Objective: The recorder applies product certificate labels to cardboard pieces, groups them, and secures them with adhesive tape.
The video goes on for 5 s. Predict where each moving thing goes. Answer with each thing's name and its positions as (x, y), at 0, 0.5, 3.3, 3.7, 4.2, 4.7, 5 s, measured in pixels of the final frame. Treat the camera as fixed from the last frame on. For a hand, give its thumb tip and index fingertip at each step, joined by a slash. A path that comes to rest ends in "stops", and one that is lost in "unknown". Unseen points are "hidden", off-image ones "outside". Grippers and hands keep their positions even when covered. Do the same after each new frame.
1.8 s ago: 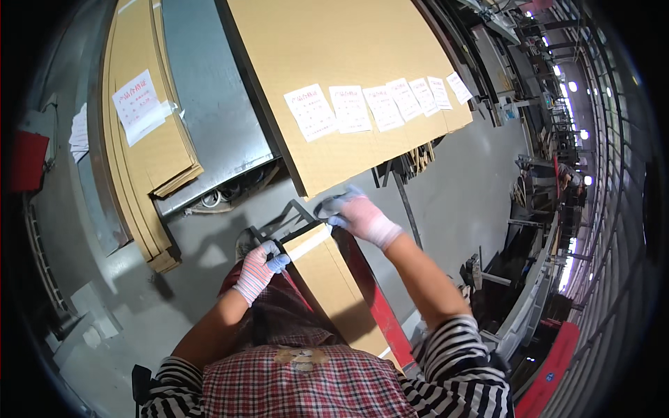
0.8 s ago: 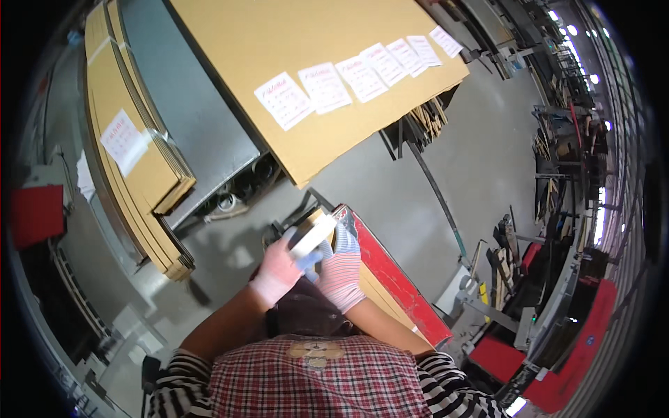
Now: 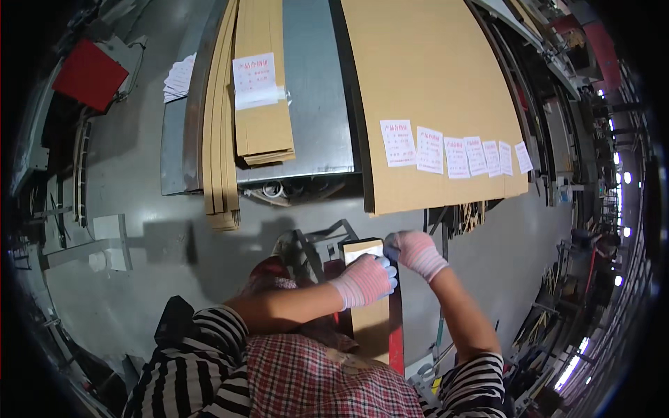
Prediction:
roll of white adhesive tape: (393, 247) (403, 387) (388, 374) (428, 304) (439, 303) (419, 298) (419, 298)
bundle of long cardboard strips: (369, 311) (385, 357) (337, 213) (298, 33) (321, 38) stops
bundle of long cardboard strips: (380, 68) (380, 68) (380, 68) (380, 68) (380, 68) (387, 63) (391, 97)
white certificate label with red print: (398, 142) (398, 142) (398, 142) (398, 142) (382, 140) (378, 152) (385, 206)
left hand: (388, 291)/(380, 285) (386, 321)/(396, 306) (345, 226)/(362, 202) (327, 151)/(335, 137) (390, 174)/(396, 148) (381, 159)/(392, 153) (384, 216)/(396, 209)
right hand: (389, 249)/(390, 246) (406, 397)/(400, 383) (391, 370)/(399, 355) (409, 292)/(416, 291) (406, 309)/(419, 292) (394, 211)/(388, 199) (404, 255)/(394, 241)

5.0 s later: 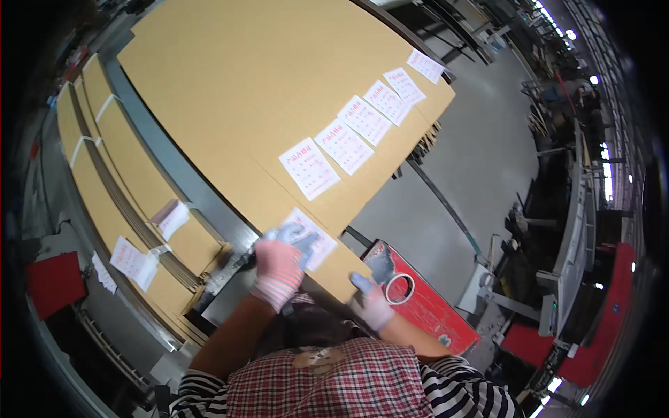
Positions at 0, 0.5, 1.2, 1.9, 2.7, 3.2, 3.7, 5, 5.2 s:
roll of white adhesive tape: (399, 289) (404, 280) (371, 253) (370, 236) (350, 241) (373, 221) (398, 262) hidden (308, 302)
bundle of long cardboard strips: (214, 169) (252, 198) (242, 201) (256, 198) (228, 184) (245, 187) (348, 273) (334, 266) (336, 262)
white certificate label with red print: (307, 239) (335, 261) (325, 259) (334, 262) (316, 248) (331, 255) (448, 351) hidden hidden
left hand: (310, 255)/(316, 241) (336, 277)/(333, 266) (332, 300)/(328, 306) (342, 234)/(355, 227) (349, 271)/(322, 254) (285, 243)/(285, 245) (346, 288)/(334, 281) (339, 246)/(343, 242) (327, 301)/(318, 286)
right hand: (353, 274)/(340, 259) (413, 295)/(412, 286) (376, 272)/(372, 265) (343, 297)/(348, 264) (355, 258)/(349, 247) (366, 237)/(361, 227) (394, 273)/(393, 265) (348, 300)/(354, 267) (345, 295)/(351, 264)

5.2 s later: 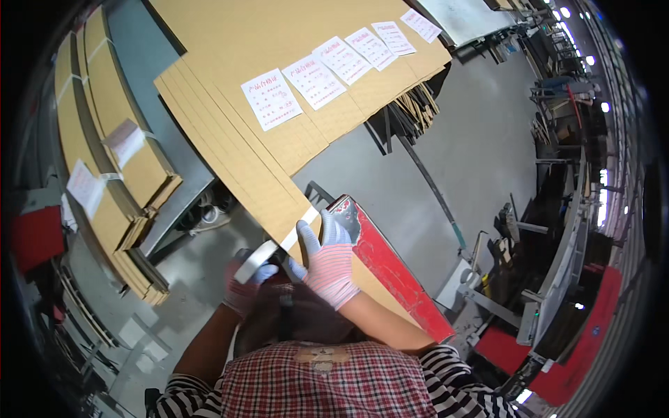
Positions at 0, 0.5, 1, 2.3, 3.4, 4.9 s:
roll of white adhesive tape: (256, 261) (329, 203) (340, 178) (328, 228) (264, 271) (368, 181)
bundle of long cardboard strips: (287, 214) (277, 207) (277, 199) (344, 302) (364, 285) (350, 299)
left hand: (278, 263)/(271, 246) (322, 230)/(295, 212) (325, 229)/(307, 211) (289, 268)/(287, 269) (275, 265)/(277, 260) (359, 256)/(355, 248)
right hand: (296, 258)/(305, 220) (326, 216)/(321, 205) (341, 181)/(343, 181) (335, 237)/(315, 225) (306, 264)/(314, 226) (364, 191)/(369, 177)

